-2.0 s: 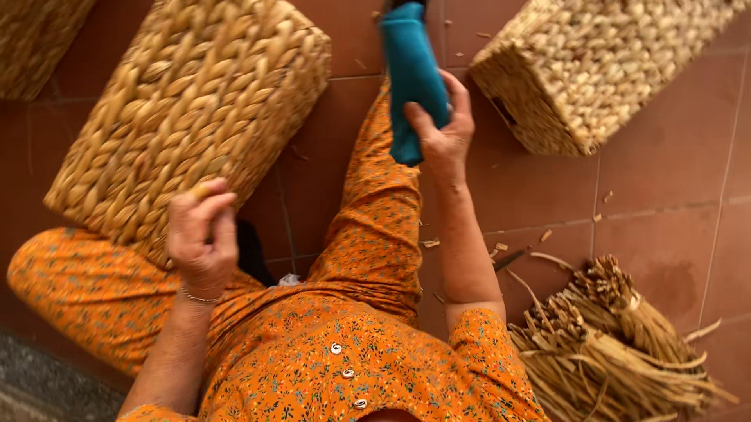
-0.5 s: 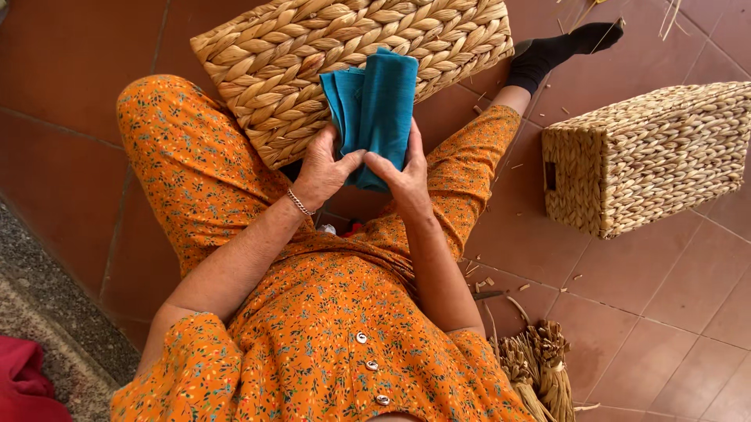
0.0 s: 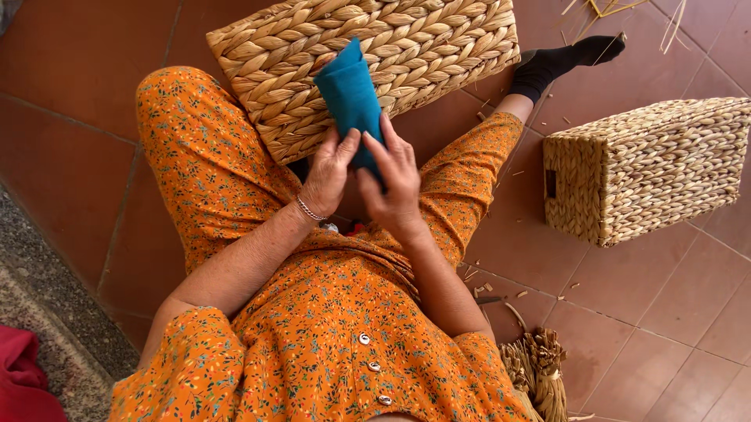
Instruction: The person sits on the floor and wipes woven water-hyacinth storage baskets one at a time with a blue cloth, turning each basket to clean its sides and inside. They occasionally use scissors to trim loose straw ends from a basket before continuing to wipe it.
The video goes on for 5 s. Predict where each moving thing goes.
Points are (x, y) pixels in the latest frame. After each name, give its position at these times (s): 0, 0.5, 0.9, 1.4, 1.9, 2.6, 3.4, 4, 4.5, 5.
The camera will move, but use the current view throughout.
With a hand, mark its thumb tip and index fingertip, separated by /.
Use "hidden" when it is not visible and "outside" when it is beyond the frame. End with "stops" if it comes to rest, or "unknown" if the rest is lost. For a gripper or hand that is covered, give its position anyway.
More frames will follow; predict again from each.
blue cloth: (352, 103) (354, 126) (410, 58) (511, 31) (289, 60) (296, 134) (351, 109) (482, 135) (575, 122) (416, 134)
woven water-hyacinth basket: (358, 64) (358, 64) (362, 57) (361, 50) (375, 53) (370, 56) (350, 66) (342, 67) (394, 103) (462, 87)
left hand: (356, 131)/(366, 119) (332, 154)/(333, 139) (254, 102)/(232, 79) (261, 103)/(251, 82) (268, 117)/(257, 95) (266, 124)/(252, 100) (248, 113)/(215, 77) outside (487, 6)/(446, 33) (342, 42)/(360, 48)
right hand: (368, 165)/(382, 127) (367, 167)/(388, 114) (400, 106)/(424, 59) (494, 54)/(526, 23) (332, 97)/(332, 47) (332, 175)/(326, 133) (373, 152)/(384, 111) (484, 149)/(471, 147) (566, 147)/(580, 128) (423, 184)/(458, 146)

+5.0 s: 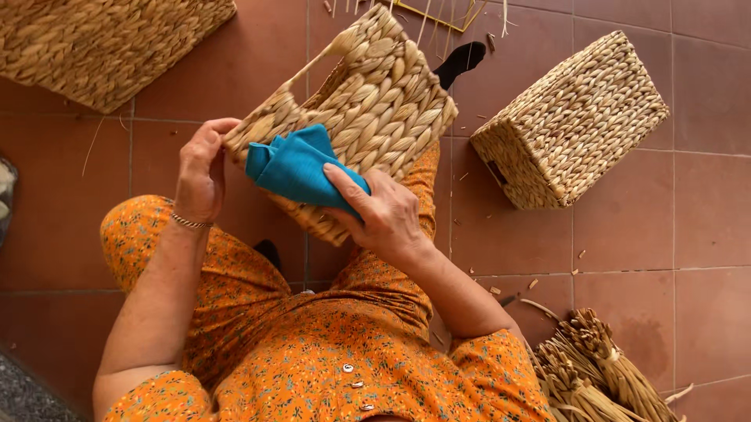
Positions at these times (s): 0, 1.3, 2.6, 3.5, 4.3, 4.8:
blue cloth: (299, 170) (243, 227) (286, 145) (267, 205) (342, 96) (369, 118)
woven water-hyacinth basket: (346, 123) (322, 127) (313, 136) (320, 127) (329, 143) (276, 174)
left hand: (220, 131)/(240, 130) (218, 123)/(226, 153) (206, 150)/(221, 169) (208, 145)/(215, 178) (226, 146)/(233, 173) (169, 145)/(182, 137)
right hand: (333, 207)/(332, 164) (290, 245)/(273, 215) (323, 181)/(320, 153) (308, 229)/(303, 198) (373, 128)/(391, 95) (380, 146)/(385, 117)

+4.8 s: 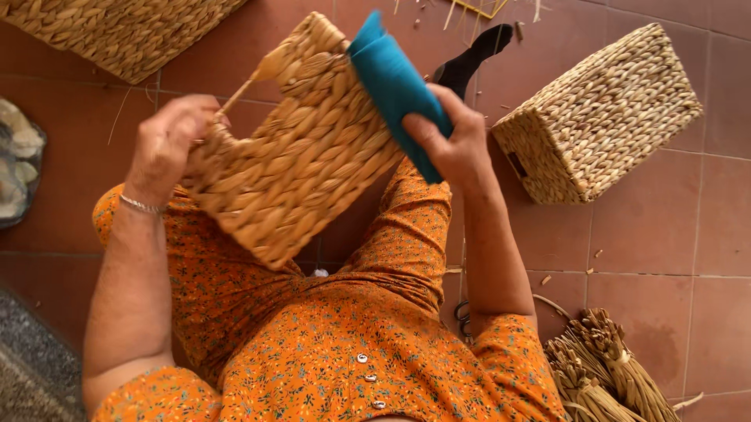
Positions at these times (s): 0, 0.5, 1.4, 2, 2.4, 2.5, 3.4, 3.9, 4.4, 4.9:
blue cloth: (397, 91) (334, 162) (296, 186) (292, 170) (403, 70) (421, 62) (377, 81) (365, 87) (300, 207) (409, 91)
woven water-hyacinth basket: (299, 147) (265, 183) (358, 134) (350, 134) (339, 148) (339, 146) (329, 150) (332, 146) (334, 130) (323, 146)
left hand: (200, 109)/(211, 103) (237, 96)/(237, 117) (261, 168)/(268, 185) (258, 160)/(257, 184) (264, 162)/(259, 190) (262, 160)/(258, 188) (251, 153)/(247, 182) (255, 153)/(250, 179) (253, 159)/(251, 176) (245, 155)/(244, 175)
right hand: (406, 120)/(413, 91) (354, 185)/(357, 161) (340, 198)/(320, 180) (342, 188)/(324, 173) (419, 83)/(417, 59) (427, 71)/(430, 42) (399, 110)/(388, 84) (407, 109)/(390, 87) (341, 219)/(320, 205) (409, 95)/(413, 65)

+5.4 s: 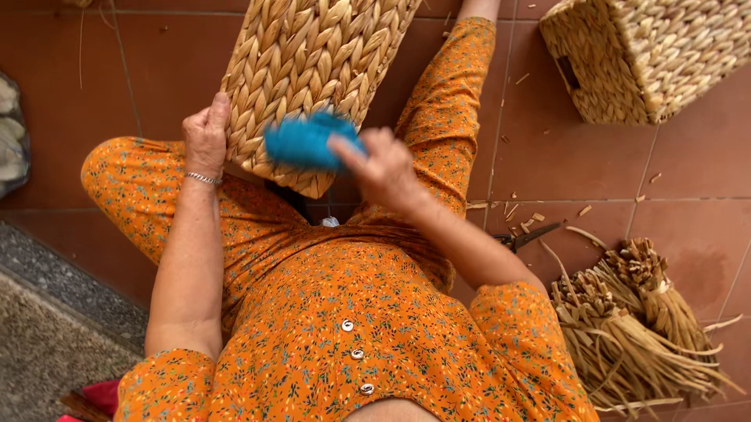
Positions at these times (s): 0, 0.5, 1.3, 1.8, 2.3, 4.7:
blue cloth: (310, 143) (473, 79) (678, 147) outside outside (421, 52)
woven water-hyacinth basket: (311, 76) (308, 57) (514, 57) (710, 59) (679, 61) outside
left hand: (222, 96)/(224, 128) (195, 50)/(225, 66) outside outside outside outside
right hand: (360, 154)/(336, 135) (474, 92)/(460, 87) (614, 174)/(624, 154) outside outside (406, 67)/(417, 53)

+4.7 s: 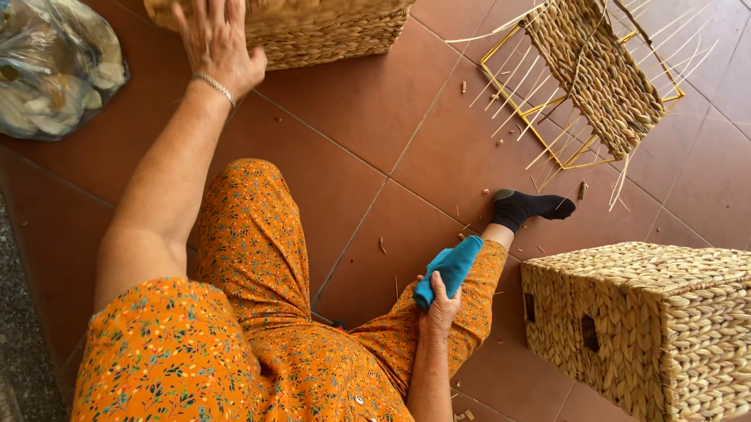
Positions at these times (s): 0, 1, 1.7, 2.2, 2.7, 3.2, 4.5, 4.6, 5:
blue cloth: (448, 270) (427, 259) (429, 261) (453, 279) (343, 282) (518, 215) (371, 278) (370, 284) (362, 304)
woven water-hyacinth basket: (276, 14) (302, 87) (384, 177) (397, 194) (423, 250) (408, 262) (429, 273) stops
left hand: (252, 47)/outside (225, 77)/(193, 72) (311, 216)/(295, 221) (330, 186)/(319, 202) (344, 212)/(340, 222) (335, 225)/(330, 236) (361, 269)/(368, 243) (370, 286)/(379, 253) (342, 299)/(334, 293)
right hand: (435, 273)/(444, 267) (416, 267)/(426, 261) (429, 265)/(430, 256) (457, 289)/(455, 273) (343, 324)/(354, 296) (514, 224)/(530, 208) (371, 316)/(384, 293) (371, 316)/(375, 299) (359, 331)/(362, 318)

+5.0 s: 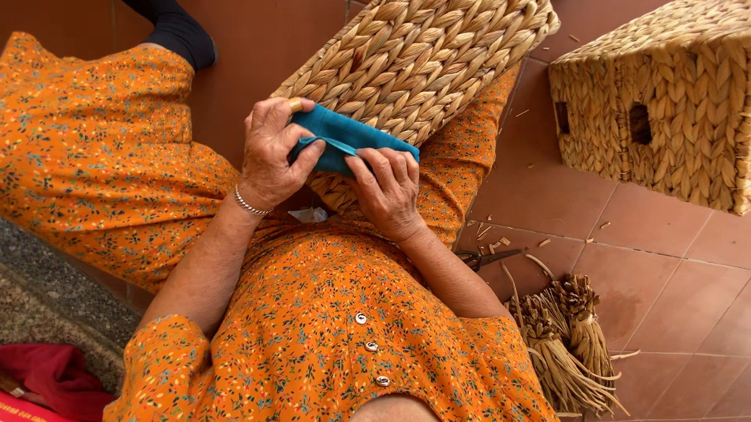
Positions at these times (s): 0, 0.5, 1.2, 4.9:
blue cloth: (346, 141) (337, 132) (331, 151) hidden
left hand: (322, 143)/(310, 138) (340, 157)/(325, 136) (328, 159)/(321, 137) unknown
right hand: (354, 173)/(349, 155) (349, 151)/(357, 136) (341, 183)/(359, 138) unknown

